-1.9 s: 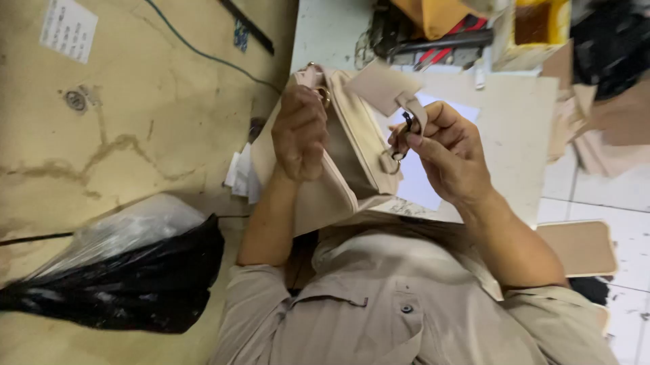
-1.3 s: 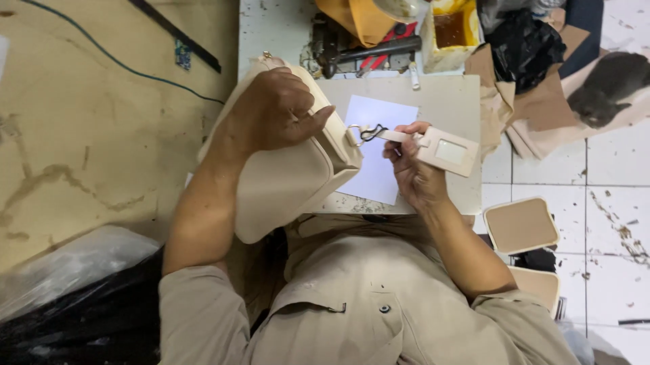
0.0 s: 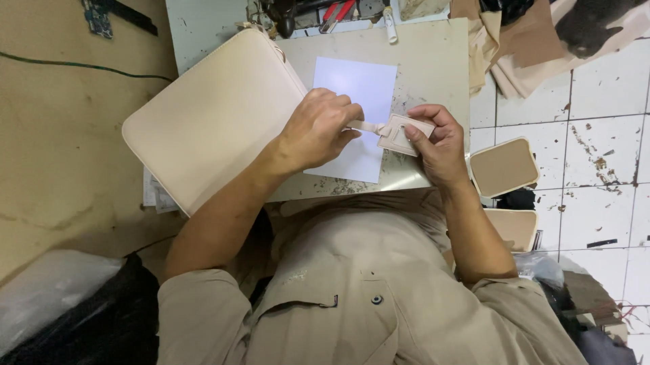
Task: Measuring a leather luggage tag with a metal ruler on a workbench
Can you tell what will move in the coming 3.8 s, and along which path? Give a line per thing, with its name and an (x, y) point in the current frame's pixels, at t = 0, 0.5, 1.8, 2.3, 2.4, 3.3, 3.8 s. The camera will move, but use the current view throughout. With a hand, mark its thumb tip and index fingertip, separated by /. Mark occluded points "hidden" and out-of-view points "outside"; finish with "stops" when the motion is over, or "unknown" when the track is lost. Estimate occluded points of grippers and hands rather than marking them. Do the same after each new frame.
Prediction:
pale pink leather luggage tag: (406, 135) (413, 126) (408, 120) stops
left hand: (355, 133)/(357, 121) (337, 122)/(330, 117) (325, 117)/(338, 102) (331, 117)/(338, 101) (330, 116)/(338, 99) (322, 120)/(335, 105) (328, 119)/(337, 104)
right hand: (409, 126)/(415, 112) (422, 116)/(418, 117) (421, 122)/(435, 108) (424, 117)/(436, 102) (425, 117)/(436, 102) stops

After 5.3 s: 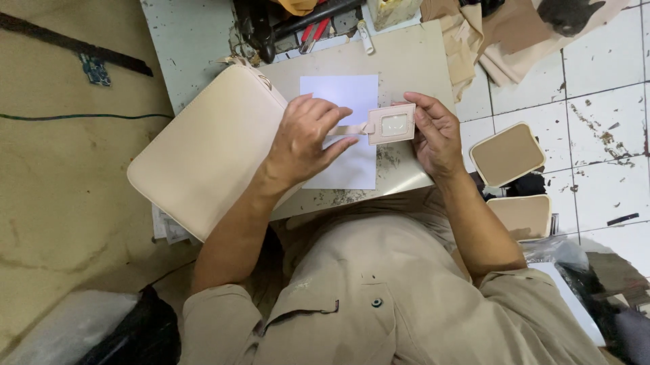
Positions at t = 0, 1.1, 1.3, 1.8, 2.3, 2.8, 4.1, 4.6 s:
pale pink leather luggage tag: (392, 124) (370, 107) (366, 120) (368, 117) (363, 123) (358, 125) (355, 115) (355, 114)
left hand: (353, 140)/(351, 113) (345, 116)/(347, 103) (341, 112)/(347, 113) (346, 122)/(347, 102) (365, 149)/(350, 98) (362, 143)/(352, 113) (348, 134)/(348, 96) (352, 126)/(353, 103)
right hand: (418, 110)/(408, 95) (388, 104)/(378, 98) (386, 106)/(377, 100) (394, 102)/(377, 96) (388, 107)/(375, 99) (383, 112)/(372, 107) (376, 115)/(373, 102) (378, 115)/(374, 103)

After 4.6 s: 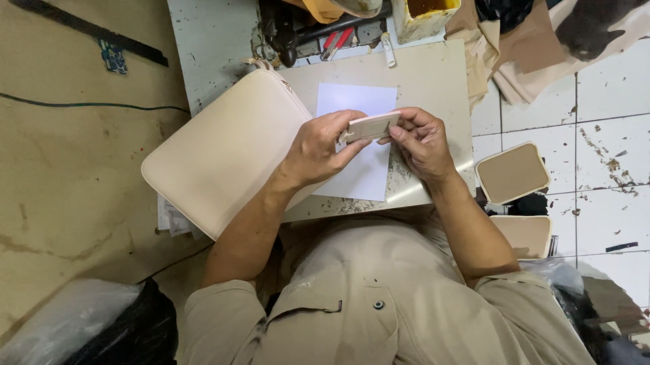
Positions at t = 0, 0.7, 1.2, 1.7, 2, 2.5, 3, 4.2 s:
left hand: (368, 139)/(372, 117) (364, 147)/(365, 105) (364, 148)/(364, 105) (360, 146)/(362, 107) (364, 140)/(352, 124) (369, 141)/(363, 127) (358, 127)/(365, 127) (367, 150)/(358, 108)
right hand: (393, 129)/(390, 116) (405, 121)/(400, 103) (405, 120)/(399, 102) (403, 123)/(398, 104) (404, 122)/(399, 113) (412, 112)/(404, 110) (412, 115)/(402, 110) (411, 119)/(397, 98)

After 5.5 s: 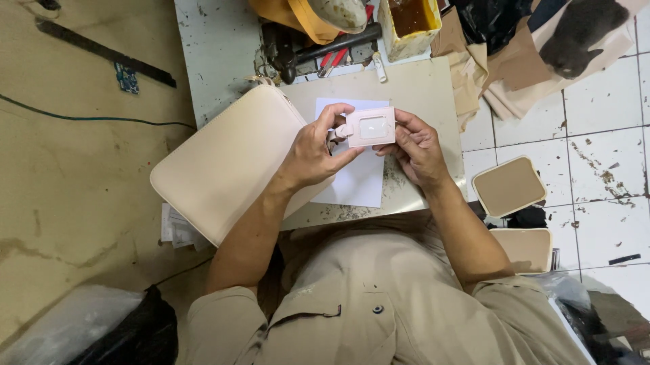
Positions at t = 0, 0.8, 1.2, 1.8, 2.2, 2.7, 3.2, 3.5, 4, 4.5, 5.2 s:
left hand: (359, 151)/(351, 110) (360, 150)/(349, 111) (363, 153)/(349, 114) (363, 149)/(347, 113) (358, 139)/(349, 105) (354, 134)/(356, 128) (355, 131)/(360, 131) (355, 139)/(355, 123) (350, 133)/(352, 111) (341, 124)/(352, 108) (342, 123)/(348, 108)
right hand: (398, 130)/(388, 112) (394, 127)/(388, 110) (388, 128)/(383, 111) (386, 130)/(380, 111) (387, 130)/(391, 107) (387, 130)/(383, 120) (394, 126)/(384, 126) (398, 121)/(388, 126) (396, 122)/(390, 117) (396, 124)/(391, 111) (394, 125)/(390, 106)

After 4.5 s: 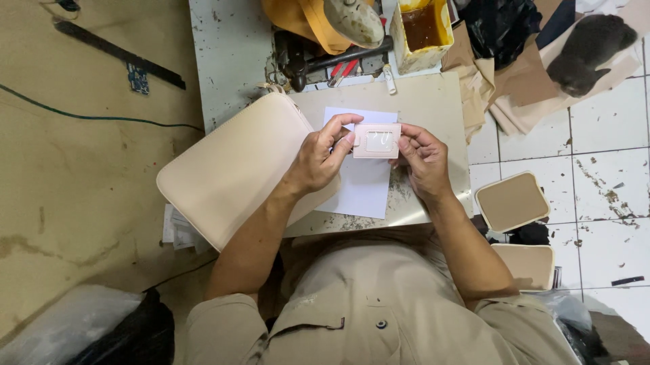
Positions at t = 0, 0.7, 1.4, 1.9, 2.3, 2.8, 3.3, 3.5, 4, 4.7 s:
beige leather zip bag: (241, 167) (241, 167) (241, 167) (241, 167) (241, 167) (241, 167) (241, 167) (241, 167) (247, 171) (223, 109)
pale pink leather luggage tag: (377, 141) (376, 140) (376, 138) (376, 139) (376, 139) (377, 138) (376, 138) (375, 138) (372, 146) (319, 124)
left hand: (349, 137)/(360, 122) (350, 137)/(357, 122) (350, 136)/(354, 123) (349, 136)/(354, 121) (350, 136)/(355, 120) (349, 136)/(355, 120) (350, 138)/(354, 120) (350, 151)/(338, 109) (220, 221)/(202, 228) (140, 149)/(149, 145)
right hand: (403, 138)/(398, 125) (401, 140)/(398, 120) (402, 138)/(398, 119) (403, 139)/(398, 120) (403, 139)/(398, 121) (403, 138)/(398, 120) (400, 139)/(397, 119) (396, 141)/(397, 117) (386, 147)/(392, 125) (311, 152)/(318, 120)

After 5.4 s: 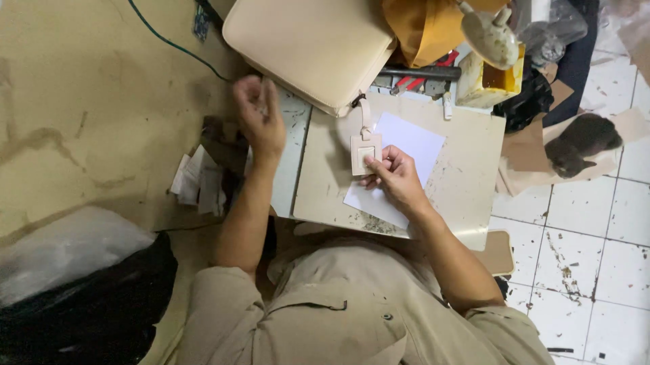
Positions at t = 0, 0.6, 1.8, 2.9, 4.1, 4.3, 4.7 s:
beige leather zip bag: (310, 46) (318, 49) (321, 34) stops
pale pink leather luggage tag: (366, 154) (346, 143) (358, 146) stops
long metal ruler: (210, 12) (210, 12) hidden hidden outside outside outside
left hand: (269, 86)/(260, 81) (309, 74)/(295, 52) (249, 206)/(250, 212) (243, 68)/(233, 52) outside outside/(204, 7) (216, 2)/(223, 16)
right hand: (367, 159)/(377, 164) (350, 155)/(348, 153) (359, 212)/(368, 216) (343, 195)/(340, 185) (400, 149)/(398, 144) (402, 152)/(400, 146) (405, 154)/(403, 150)

